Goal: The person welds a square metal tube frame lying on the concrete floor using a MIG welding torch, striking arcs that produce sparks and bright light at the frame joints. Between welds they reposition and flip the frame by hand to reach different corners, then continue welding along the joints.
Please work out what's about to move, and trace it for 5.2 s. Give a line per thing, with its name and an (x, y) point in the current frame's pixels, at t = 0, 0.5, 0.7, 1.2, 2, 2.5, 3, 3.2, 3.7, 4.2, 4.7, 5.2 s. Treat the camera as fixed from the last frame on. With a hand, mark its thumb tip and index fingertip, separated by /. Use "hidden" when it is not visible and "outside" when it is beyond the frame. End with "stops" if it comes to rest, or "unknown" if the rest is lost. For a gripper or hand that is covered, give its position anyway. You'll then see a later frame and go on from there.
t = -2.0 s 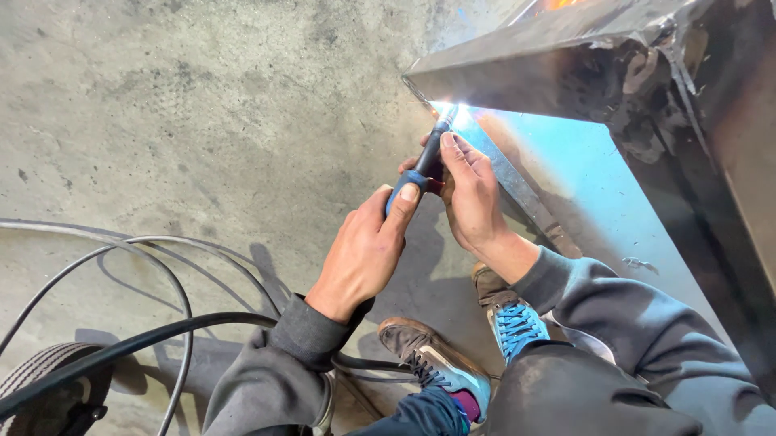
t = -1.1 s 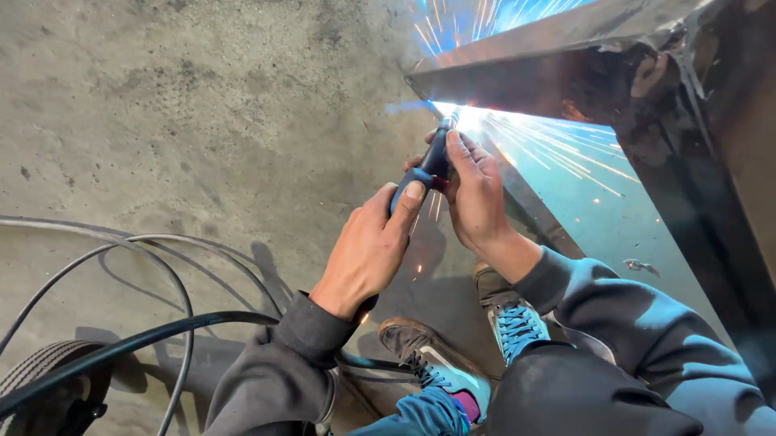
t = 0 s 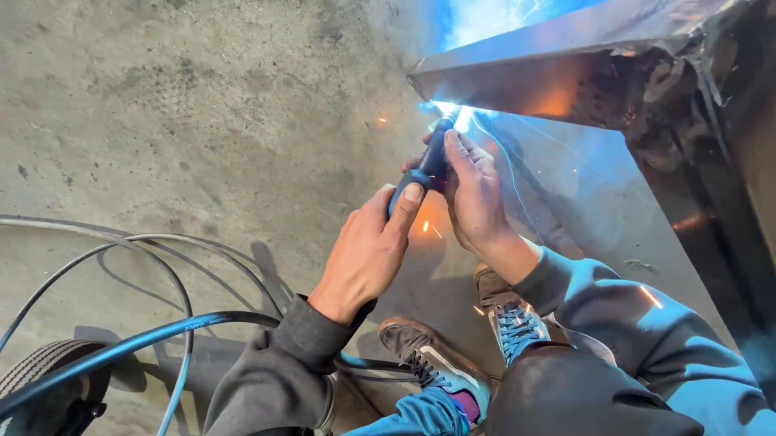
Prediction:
left hand: (414, 187)/(404, 220) (411, 188)/(396, 220) (413, 190)/(400, 227) (415, 190)/(400, 227) (414, 190)/(399, 222) (413, 190)/(402, 216) (416, 192)/(402, 220) (417, 194)/(400, 222) (416, 196)/(406, 202) (426, 208)/(407, 190) (428, 208)/(412, 201) (430, 190)/(407, 201)
right hand: (458, 134)/(430, 138) (453, 135)/(424, 143) (454, 136)/(425, 145) (457, 135)/(427, 145) (457, 133)/(426, 141) (457, 134)/(425, 142) (459, 135)/(427, 144) (460, 135)/(427, 143) (459, 134)/(426, 143) (472, 138)/(439, 143) (473, 143)/(441, 146) (475, 132)/(442, 137)

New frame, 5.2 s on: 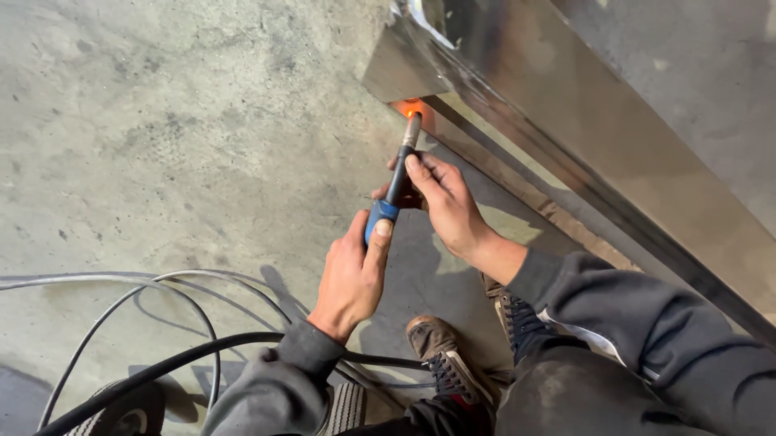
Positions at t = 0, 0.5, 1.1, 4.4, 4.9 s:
MIG welding torch with blue handle: (384, 213) (381, 217) (376, 219) (349, 260) (355, 244)
left hand: (386, 220)/(380, 233) (381, 228)/(377, 230) (375, 229)/(374, 224) (355, 259)/(369, 254) (362, 264)/(353, 252)
right hand: (415, 158)/(391, 170) (419, 166)/(397, 174) (412, 165)/(389, 174) outside (503, 276)/(469, 258)

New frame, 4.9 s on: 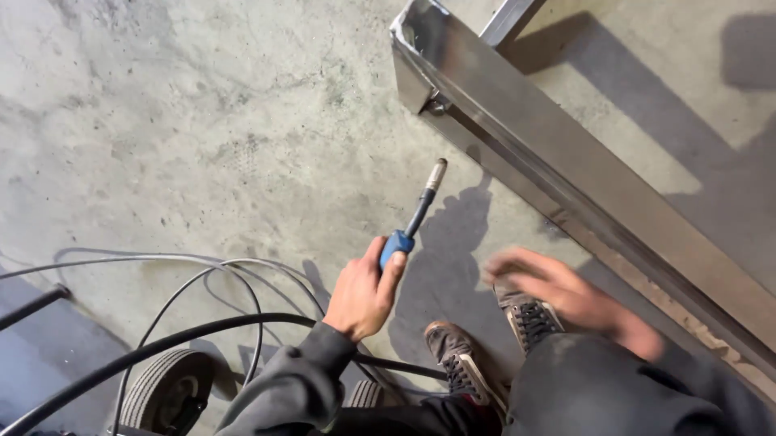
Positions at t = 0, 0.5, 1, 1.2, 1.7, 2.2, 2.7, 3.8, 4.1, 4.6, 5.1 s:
MIG welding torch with blue handle: (399, 243) (402, 232) (401, 222) (404, 221) (406, 216) (405, 214) (409, 209) (413, 203) stops
left hand: (403, 256)/(397, 252) (404, 243)/(392, 231) (403, 232)/(392, 223) (406, 231)/(395, 224) (406, 222)/(396, 226) (409, 223)/(389, 224) (412, 216)/(392, 224) (413, 206)/(396, 225) stops
right hand: (516, 279)/(490, 266) (433, 170)/(410, 181) (429, 167)/(405, 173) (432, 167)/(410, 174) (438, 168)/(416, 172) (441, 170)/(419, 175) (439, 164)/(419, 171) (442, 158)/(424, 167) stops

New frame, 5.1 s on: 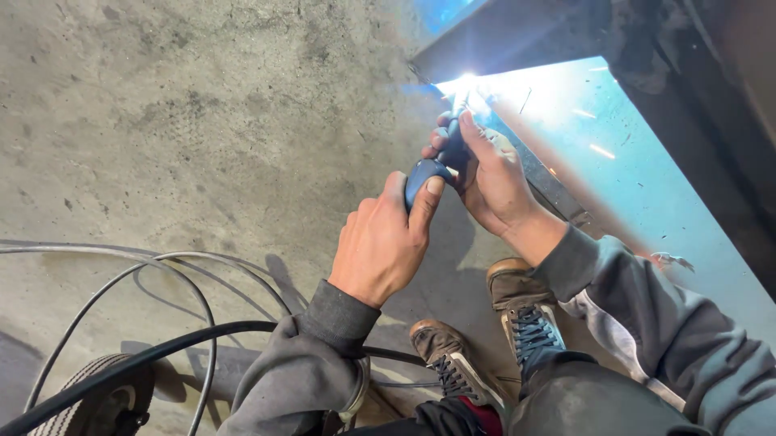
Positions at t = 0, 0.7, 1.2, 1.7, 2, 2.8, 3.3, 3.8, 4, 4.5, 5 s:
MIG welding torch with blue handle: (428, 173) (428, 174) (429, 174) (431, 179) (431, 180) (429, 180) (425, 178) (423, 176) (425, 178) (420, 196) (418, 192)
left hand: (437, 184)/(406, 199) (439, 184)/(408, 200) (440, 185)/(408, 198) (441, 192)/(408, 202) (441, 193)/(407, 204) (440, 193)/(406, 203) (434, 190)/(402, 205) (431, 190)/(401, 205) (433, 190)/(404, 195) (427, 206)/(405, 199) (425, 203)/(405, 193)
right hand: (471, 114)/(445, 123) (473, 114)/(445, 125) (474, 115)/(447, 124) (476, 120)/(447, 127) (474, 120)/(445, 129) (472, 120)/(445, 128) (468, 118)/(440, 126) (467, 115)/(438, 125) (468, 117)/(438, 127) (468, 135)/(435, 143) (466, 133)/(433, 141)

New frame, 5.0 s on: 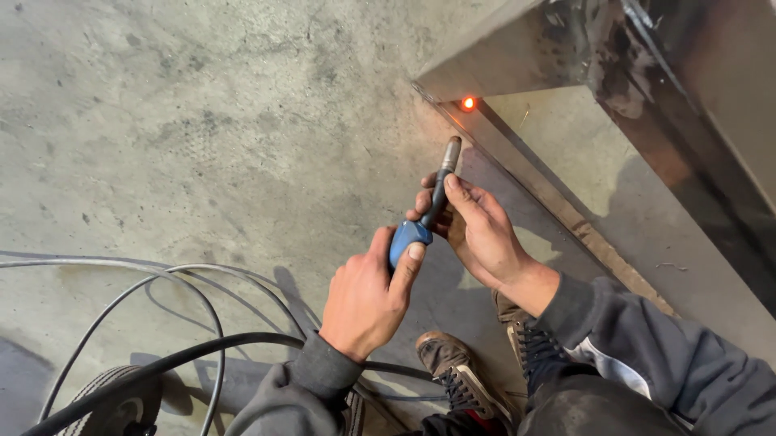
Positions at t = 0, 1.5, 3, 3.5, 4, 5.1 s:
MIG welding torch with blue handle: (412, 235) (289, 199) hidden hidden (298, 223) (360, 214)
left hand: (418, 247)/(401, 235) (319, 216)/(315, 205) unknown
right hand: (455, 180)/(425, 187) (759, 335)/outside (747, 382)/outside (749, 384)/outside (746, 376)/outside (727, 393)/(702, 349)

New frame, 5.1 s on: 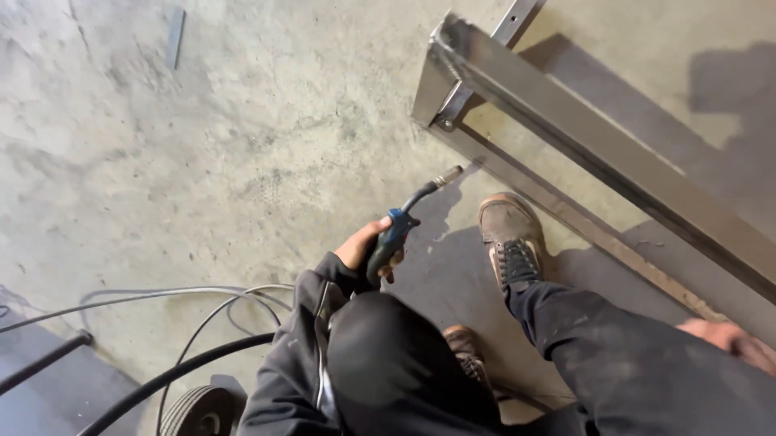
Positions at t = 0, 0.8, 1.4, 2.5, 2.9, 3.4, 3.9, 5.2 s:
MIG welding torch with blue handle: (398, 225) (425, 216) (415, 211) (414, 203) (414, 202) (412, 201) stops
left hand: (384, 218)/(402, 242) (414, 217)/(427, 230) (420, 219)/(407, 213) (415, 209)/(404, 219) (415, 207)/(405, 221) (412, 204)/(407, 217) stops
right hand: (710, 323)/(688, 296) (433, 157)/(415, 176) (429, 166)/(414, 172) (432, 159)/(413, 167) (433, 157)/(414, 167) (430, 156)/(412, 165) stops

